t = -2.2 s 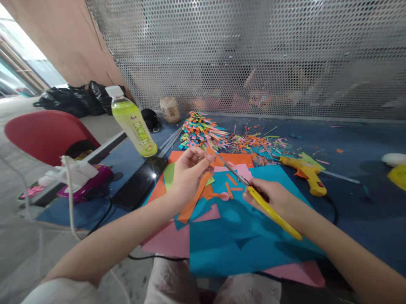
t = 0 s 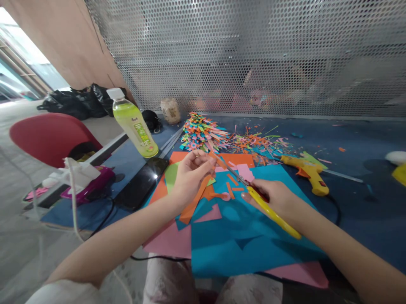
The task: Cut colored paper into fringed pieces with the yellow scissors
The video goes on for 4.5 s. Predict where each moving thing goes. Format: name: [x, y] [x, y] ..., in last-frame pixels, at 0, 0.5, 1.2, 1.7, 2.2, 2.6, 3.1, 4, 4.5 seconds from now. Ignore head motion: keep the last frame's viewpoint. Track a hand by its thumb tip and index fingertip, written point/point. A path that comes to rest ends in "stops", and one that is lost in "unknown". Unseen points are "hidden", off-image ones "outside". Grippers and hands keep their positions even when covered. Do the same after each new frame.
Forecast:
yellow-handled scissors: [254, 193] [253, 193] [251, 193] [254, 186] [264, 176] [271, 170] [267, 171] [261, 188] [260, 189]
small orange paper piece: [213, 157] [214, 159] [216, 160] [219, 161] [210, 169] [198, 166] hidden hidden hidden
short orange paper strip: [230, 191] [230, 191] [230, 191] [230, 191] [230, 191] [231, 193] [219, 164] [210, 159] [213, 161]
left hand: [219, 159]/[207, 159] [222, 162]/[209, 162] [223, 164]/[212, 164] [225, 165]/[214, 161] [212, 175]/[216, 170] [233, 206]/[240, 180] [224, 170]/[219, 159] [213, 159]/[202, 150] [213, 159]/[202, 153]
right hand: [240, 195]/[251, 199] [241, 195]/[254, 200] [239, 194]/[252, 199] [242, 184]/[254, 194] unknown

